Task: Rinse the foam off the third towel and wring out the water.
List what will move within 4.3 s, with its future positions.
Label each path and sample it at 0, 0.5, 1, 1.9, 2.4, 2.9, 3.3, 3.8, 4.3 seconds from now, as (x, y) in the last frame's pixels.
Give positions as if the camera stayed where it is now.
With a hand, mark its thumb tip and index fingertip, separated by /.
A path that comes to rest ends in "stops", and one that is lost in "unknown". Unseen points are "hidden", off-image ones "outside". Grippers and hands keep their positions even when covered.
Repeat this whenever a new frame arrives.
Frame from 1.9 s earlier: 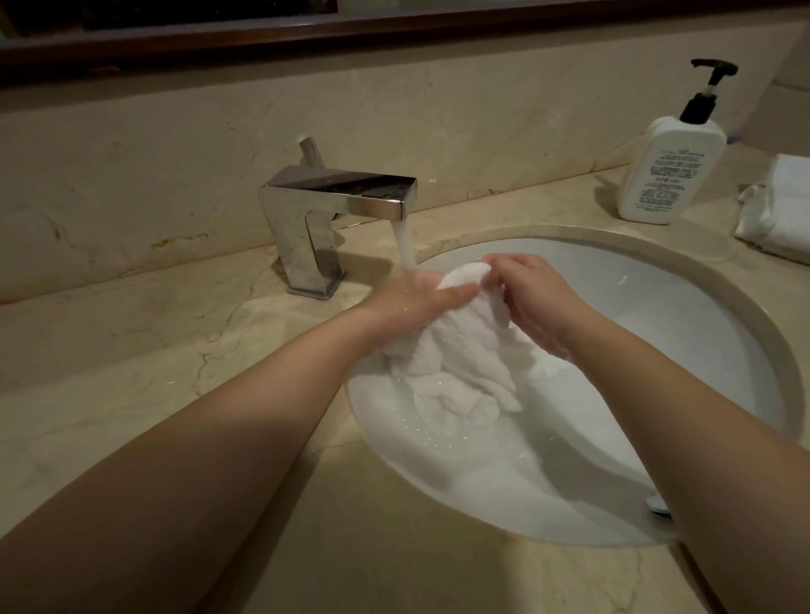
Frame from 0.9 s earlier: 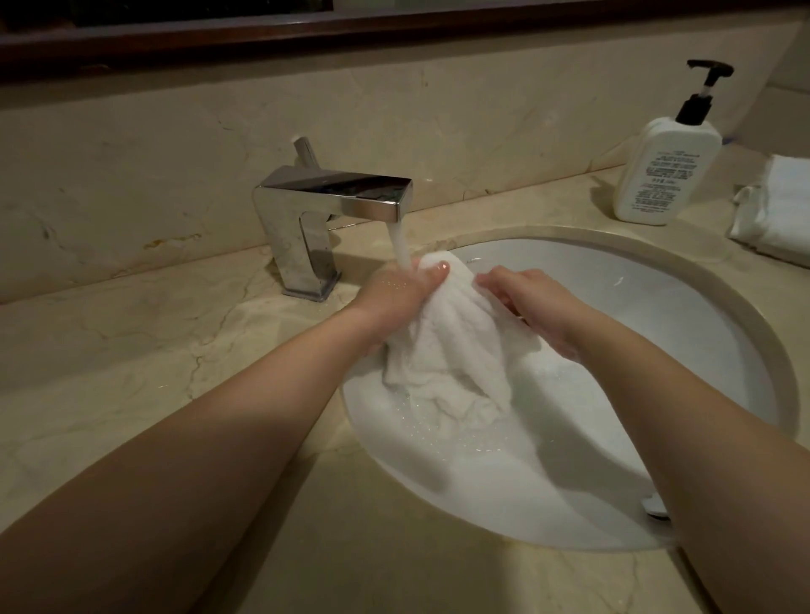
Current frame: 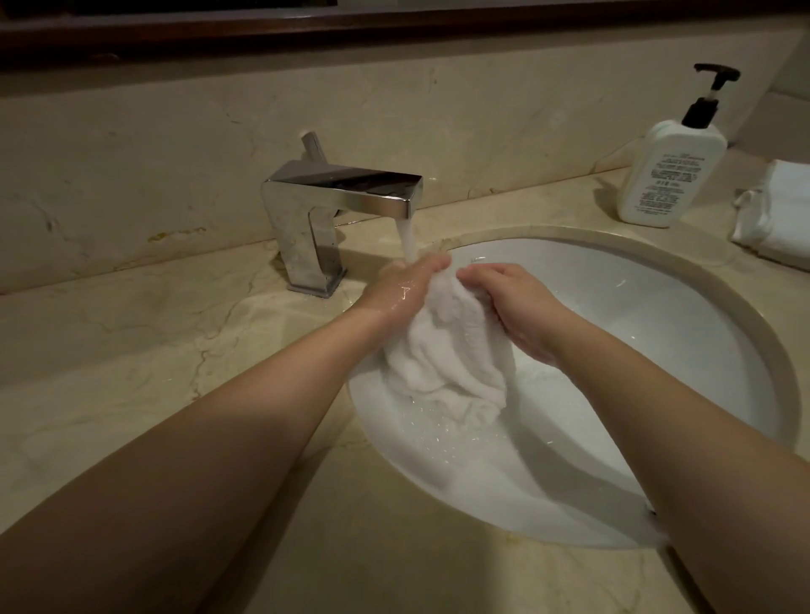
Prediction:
wet white towel: (452, 351) (445, 352) (436, 342) (440, 339) (439, 336) (442, 347) (445, 358) (440, 334) (440, 347)
left hand: (454, 246)/(444, 272) (434, 227)/(437, 254) (416, 225)/(425, 254) (420, 217)/(428, 247) (446, 214)/(442, 243) (440, 229)/(434, 264) (465, 237)/(460, 271) (419, 223)/(420, 249) (460, 243)/(453, 275)
right hand: (454, 273)/(450, 301) (467, 269)/(460, 298) (463, 278)/(461, 308) (462, 226)/(441, 255) (450, 228)/(428, 254) (485, 265)/(490, 294) (466, 246)/(442, 271) (473, 243)/(479, 268) (480, 255)/(487, 283)

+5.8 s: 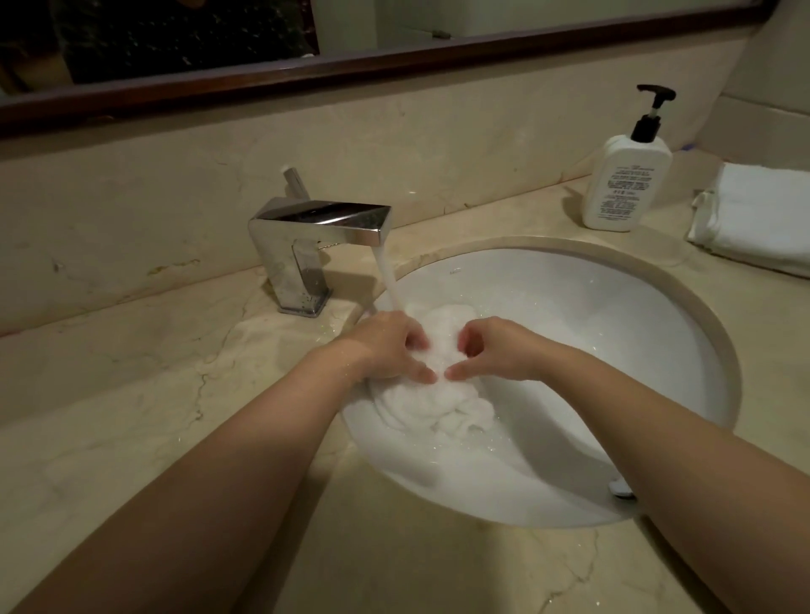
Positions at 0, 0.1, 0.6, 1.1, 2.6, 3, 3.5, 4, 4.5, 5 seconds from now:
wet white towel: (439, 373) (437, 374) (438, 360) (441, 385) (459, 380) (453, 333) (456, 354) (456, 358) (464, 363) (468, 366)
left hand: (434, 372)/(425, 350) (429, 370)/(422, 354) (426, 273)/(428, 281) (424, 325)/(434, 311) (444, 282)/(444, 318) (452, 234)/(454, 264) (442, 285)/(423, 339) (449, 287)/(432, 315) (445, 287)/(443, 301) unknown
right hand: (442, 373)/(462, 356) (443, 376)/(458, 360) (462, 288)/(458, 300) (464, 318)/(458, 309) (459, 308)/(480, 317) (473, 254)/(475, 289) (461, 315)/(477, 313) (465, 304)/(466, 302) (462, 295)/(465, 292) (469, 299)/(466, 318)

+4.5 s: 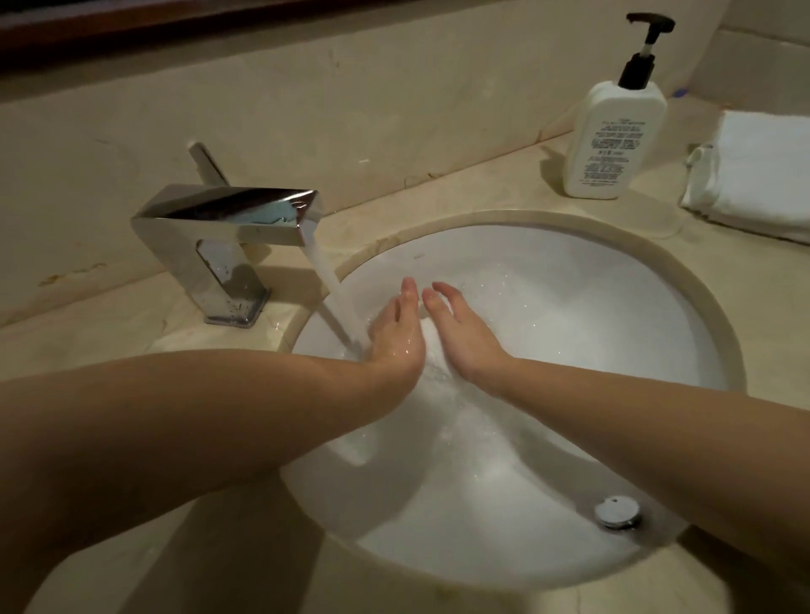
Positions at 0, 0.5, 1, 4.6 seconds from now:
wet white towel: (434, 361) (440, 361) (433, 379) (431, 346)
right hand: (426, 286)/(433, 278) (437, 286)/(436, 307) (437, 291)/(434, 318) (441, 302)/(425, 307)

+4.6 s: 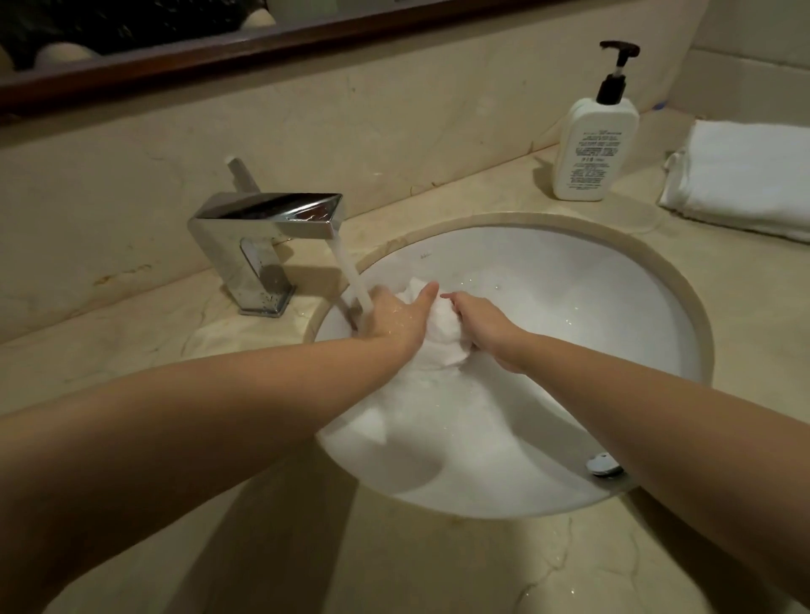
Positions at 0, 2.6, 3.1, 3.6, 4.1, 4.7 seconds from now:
wet white towel: (438, 335) (430, 332) (430, 350) (431, 365) (438, 360) (421, 350)
right hand: (446, 294)/(432, 301) (437, 260)/(438, 284) (435, 291)/(447, 309) (428, 296)/(439, 298) (441, 284)/(437, 311) (436, 268)/(431, 294)

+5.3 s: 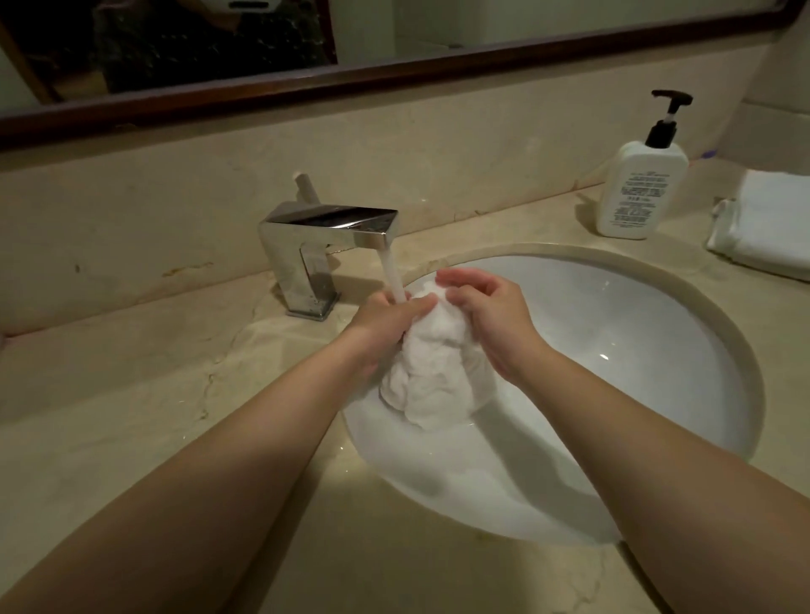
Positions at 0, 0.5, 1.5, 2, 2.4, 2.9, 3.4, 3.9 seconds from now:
wet white towel: (437, 361) (432, 348) (447, 353) (449, 358) (457, 351) (458, 351) (422, 360) (418, 362)
left hand: (437, 299)/(429, 304) (413, 290)/(420, 284) (454, 307)/(453, 316) (414, 263)/(430, 307) (443, 287)/(428, 319) (433, 277)/(426, 292) (391, 254)/(399, 283) (410, 248)/(412, 283)
right hand: (450, 298)/(437, 280) (436, 280)/(431, 312) (463, 277)/(446, 301) (440, 290)/(444, 317) (462, 265)/(457, 306) (468, 263)/(496, 306) (412, 286)/(417, 282) (434, 256)/(412, 288)

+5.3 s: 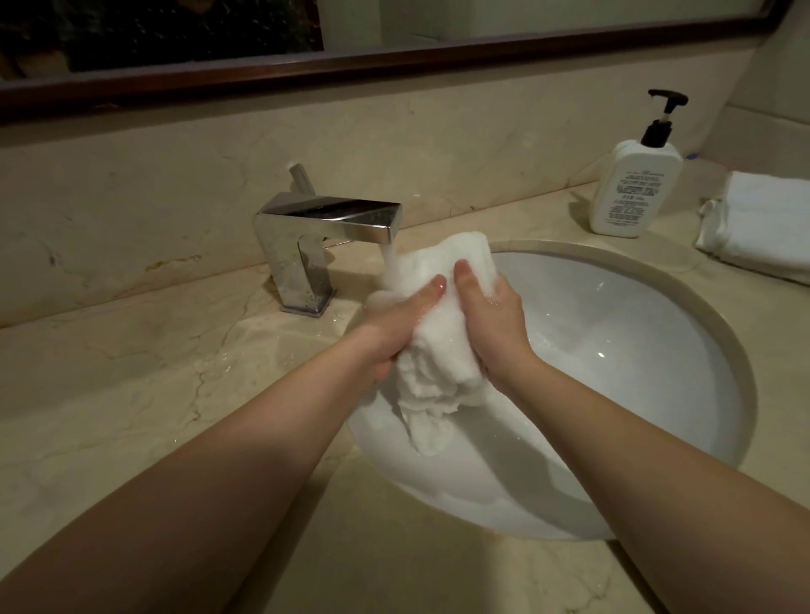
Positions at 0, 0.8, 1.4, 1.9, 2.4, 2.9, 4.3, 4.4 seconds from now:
wet white towel: (442, 335) (452, 279) (460, 377) (470, 386) (468, 384) (461, 350) (466, 388) (468, 387)
left hand: (447, 277)/(440, 305) (430, 264)/(441, 264) (440, 298)/(418, 306) unknown
right hand: (460, 260)/(455, 279) (466, 261)/(490, 246) (473, 310)/(468, 299) (455, 295)/(449, 330) (452, 298)/(463, 337) (494, 286)/(487, 313) (460, 301)/(458, 335) (466, 300)/(464, 333)

